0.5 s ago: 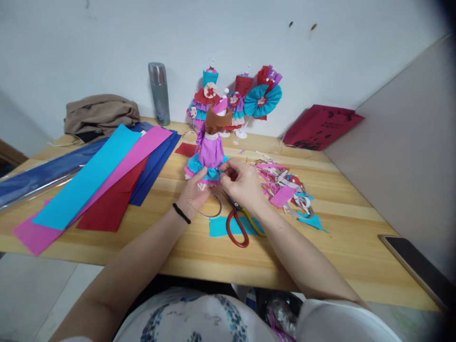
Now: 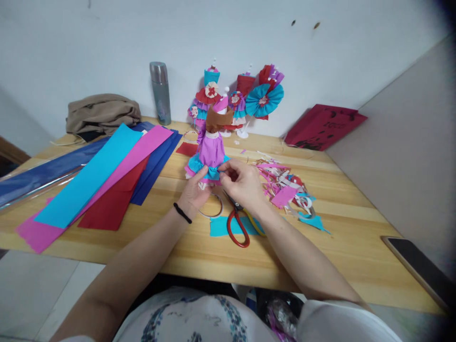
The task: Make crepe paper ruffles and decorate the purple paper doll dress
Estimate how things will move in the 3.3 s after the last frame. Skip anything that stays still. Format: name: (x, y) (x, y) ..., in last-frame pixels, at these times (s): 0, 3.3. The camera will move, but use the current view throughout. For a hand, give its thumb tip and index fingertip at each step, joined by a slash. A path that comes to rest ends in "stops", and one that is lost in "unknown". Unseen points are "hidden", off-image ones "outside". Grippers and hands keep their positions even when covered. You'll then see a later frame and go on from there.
right hand: (223, 175)/(217, 173) (225, 203)/(228, 204)

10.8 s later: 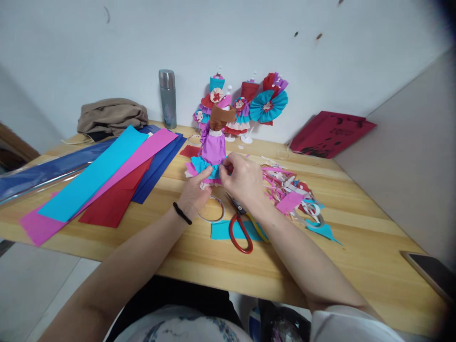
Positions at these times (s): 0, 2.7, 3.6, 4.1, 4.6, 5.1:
right hand: (223, 166)/(221, 168) (219, 170)/(219, 174) (217, 167)/(222, 173) (218, 166)/(226, 175) (232, 104)/(235, 107) (224, 90)/(228, 98)

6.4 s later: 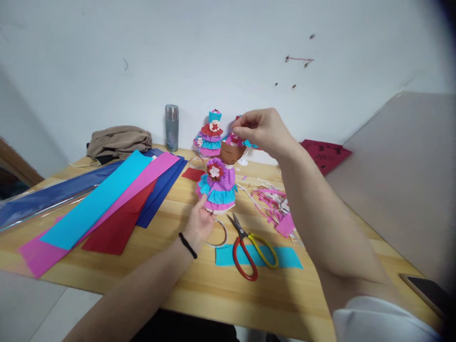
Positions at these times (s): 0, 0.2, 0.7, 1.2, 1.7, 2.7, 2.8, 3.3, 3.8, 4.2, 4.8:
left hand: (206, 192)/(210, 187) (207, 193)/(211, 187) (208, 191)/(209, 187) (205, 190)/(209, 184) (206, 190)/(210, 184) (193, 187)/(201, 182) (196, 188)/(203, 184) (200, 186)/(205, 179) (200, 190)/(202, 181) (205, 191)/(203, 179) (207, 192)/(204, 177)
right hand: (231, 131)/(233, 133) (231, 132)/(232, 133) (226, 124)/(233, 132) (231, 124)/(234, 129) (243, 169)/(241, 165) (231, 129)/(231, 132) (231, 129)/(231, 132) (230, 126)/(233, 131) (231, 127)/(230, 133) (232, 126)/(234, 133) (228, 130)/(224, 124)

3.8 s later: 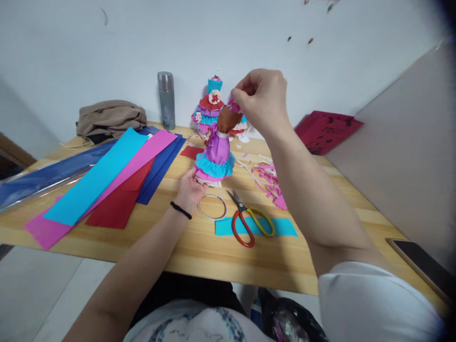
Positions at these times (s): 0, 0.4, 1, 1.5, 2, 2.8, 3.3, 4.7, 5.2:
purple paper doll dress on a mini mannequin: (219, 148) (220, 148) (220, 149) (223, 148) (223, 147) (228, 148) stops
left hand: (199, 167)/(201, 158) (204, 168)/(202, 156) (206, 168)/(202, 153) (206, 167)/(206, 156) (196, 164)/(200, 157) (200, 168)/(208, 165) (203, 166)/(205, 156) (204, 165)/(211, 160) (209, 168)/(216, 162)
right hand: (232, 91)/(231, 99) (233, 90)/(235, 98) (228, 94)/(224, 89) (234, 91)/(233, 96) (238, 90)/(236, 96) (244, 93)/(241, 95) (242, 94)/(239, 95) (236, 93)/(236, 96) (234, 95)/(233, 96)

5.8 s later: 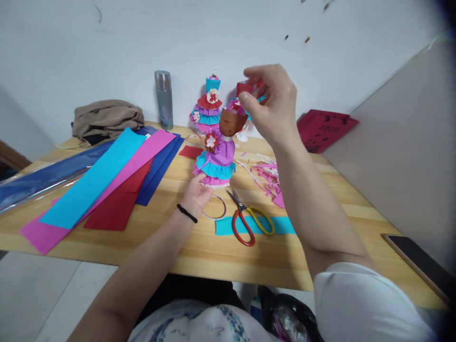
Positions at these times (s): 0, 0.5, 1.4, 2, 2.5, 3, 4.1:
right hand: (235, 91)/(235, 83) (220, 168)/(214, 169) (221, 167)/(220, 170) (221, 167)/(220, 169) (216, 170)/(217, 170) (212, 178)/(216, 167) (222, 177)/(221, 180)

